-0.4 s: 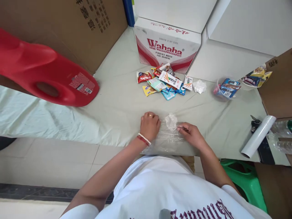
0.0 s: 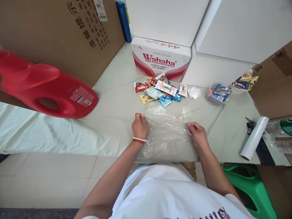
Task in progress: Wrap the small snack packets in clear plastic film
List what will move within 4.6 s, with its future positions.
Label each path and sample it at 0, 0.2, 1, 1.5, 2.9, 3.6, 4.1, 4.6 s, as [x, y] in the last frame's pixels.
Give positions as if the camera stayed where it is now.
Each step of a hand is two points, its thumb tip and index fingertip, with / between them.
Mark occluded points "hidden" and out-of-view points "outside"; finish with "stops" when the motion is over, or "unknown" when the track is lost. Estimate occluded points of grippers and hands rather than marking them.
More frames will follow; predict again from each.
clear plastic film sheet: [166, 131] [168, 128] [170, 130] [177, 134] [172, 136] stops
dark blue snack packet: [177, 97] [177, 97] [177, 97] [177, 97] [177, 97] [173, 87] [174, 124] [173, 124]
long white snack packet: [166, 88] [166, 88] [166, 88] [166, 88] [194, 97] stops
left hand: [143, 115]/[143, 116] [148, 118]/[145, 114] [154, 131]/[155, 120] [158, 141]/[161, 130] [158, 130]/[157, 120] [161, 132]/[157, 120] stops
right hand: [188, 123]/[189, 127] [188, 120]/[188, 123] [183, 133]/[180, 123] [187, 113]/[185, 113] [176, 95]/[183, 94] [172, 92]/[177, 92] [177, 131]/[172, 120] [174, 130]/[172, 120]

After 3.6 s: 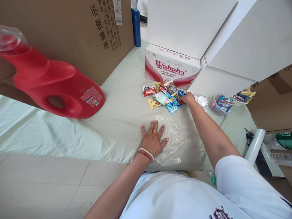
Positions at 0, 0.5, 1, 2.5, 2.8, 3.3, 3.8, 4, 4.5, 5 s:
clear plastic film sheet: [179, 140] [179, 140] [179, 140] [175, 128] [173, 128] [181, 128] [179, 128] [179, 127] [176, 128] [176, 127]
dark blue snack packet: [182, 94] [183, 131] [181, 131] [181, 130] [181, 130] [181, 130] [181, 130] [181, 130] [178, 131] [177, 130]
left hand: [168, 138]/[164, 125] [168, 138]/[164, 125] [167, 138]/[163, 125] [161, 122]/[160, 124] [155, 119]/[152, 117] [183, 138]/[188, 131] [179, 135]/[183, 129] [179, 135]/[182, 129] [178, 134]/[180, 132] [168, 125]/[163, 110]
right hand: [179, 99]/[183, 99] [184, 138]/[179, 126] [181, 136]/[179, 127] [194, 124]/[195, 130] [191, 123]/[195, 128] [191, 122]/[195, 127] [177, 113]/[176, 107] [176, 113]/[176, 112] [183, 132]/[184, 135] [181, 134]/[181, 137]

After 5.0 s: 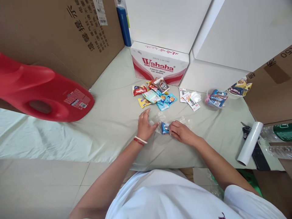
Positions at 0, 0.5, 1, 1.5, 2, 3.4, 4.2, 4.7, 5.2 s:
clear plastic film sheet: [167, 125] [166, 128] [164, 127] [168, 126] [173, 124] [168, 125] [176, 125] [215, 93] [216, 94]
dark blue snack packet: [167, 128] [166, 128] [163, 128] [166, 128] [168, 126] [168, 127] [176, 125] [215, 93] [215, 95]
left hand: [158, 123]/[152, 109] [151, 131]/[152, 137] [155, 132]/[152, 131] [164, 129]/[170, 129] [166, 127]/[167, 126] [166, 122]/[168, 120] [177, 129]/[174, 125] [136, 139]/[132, 136] [133, 144]/[135, 139]
right hand: [170, 132]/[171, 135] [172, 131]/[165, 128] [169, 134]/[160, 131] [170, 135]/[164, 135] [183, 122]/[181, 121] [166, 134]/[165, 122] [177, 130]/[174, 122] [213, 89]/[213, 90] [214, 92]/[213, 91]

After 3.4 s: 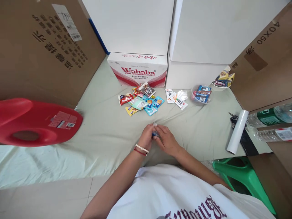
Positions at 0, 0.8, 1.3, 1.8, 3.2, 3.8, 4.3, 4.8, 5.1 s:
clear plastic film sheet: [155, 130] [162, 130] [199, 91] stops
clear plastic film sheet: [182, 96] [182, 96] [182, 96] [182, 96] hidden [165, 130] [162, 131] [159, 131] [160, 136]
dark blue snack packet: [155, 133] [162, 130] [199, 91] stops
left hand: [155, 127]/[157, 124] [165, 132]/[163, 128] [128, 149]/[125, 145] [126, 154]/[128, 148] [125, 153]/[128, 150] [162, 142]/[159, 134] [164, 142]/[161, 138] [155, 133]/[154, 138] [148, 134]/[148, 138]
right hand: [154, 139]/[152, 127] [165, 134]/[163, 125] [197, 86]/[198, 86] [199, 89]/[198, 88] [184, 97]/[184, 97] [167, 134]/[168, 133] [164, 134]/[165, 134] [162, 138]/[164, 128] [168, 129]/[170, 129]

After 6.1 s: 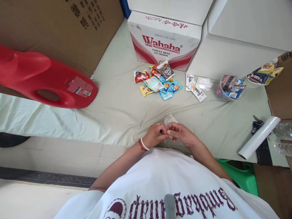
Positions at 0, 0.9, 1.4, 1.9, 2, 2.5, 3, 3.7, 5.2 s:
clear plastic film sheet: [170, 120] [165, 124] [172, 122] [182, 112] [176, 118] [170, 126] [168, 120] [166, 122] [169, 124]
left hand: [173, 136]/[164, 136] [140, 124]/[133, 127] [169, 128]/[167, 114] [177, 122]/[175, 127] [167, 122]/[167, 127] [163, 124]/[169, 120] [156, 121]/[159, 119] [159, 109]/[157, 113] [167, 111]/[166, 112]
right hand: [168, 131]/[169, 132] [191, 126]/[193, 128] [190, 130]/[191, 131] [196, 122]/[196, 124] [189, 127]/[189, 129] [178, 123]/[179, 115] [176, 114]/[177, 116] [175, 118]/[176, 120] [175, 111]/[175, 114]

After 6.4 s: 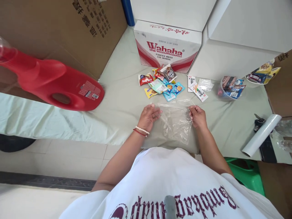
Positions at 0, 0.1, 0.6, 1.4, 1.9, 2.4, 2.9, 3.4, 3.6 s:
left hand: [155, 104]/[153, 106] [162, 111]/[156, 110] [157, 114]/[152, 116] [151, 115]/[147, 111] [156, 128]/[156, 116] [150, 122]/[146, 121] [152, 132]/[150, 134] [167, 124]/[168, 121] [160, 115]/[159, 109]
right hand: [189, 107]/[189, 108] [190, 107]/[190, 109] [194, 105]/[195, 106] [191, 116]/[191, 112] [197, 114]/[199, 109] [164, 132]/[158, 129] [161, 131]/[155, 119] unknown

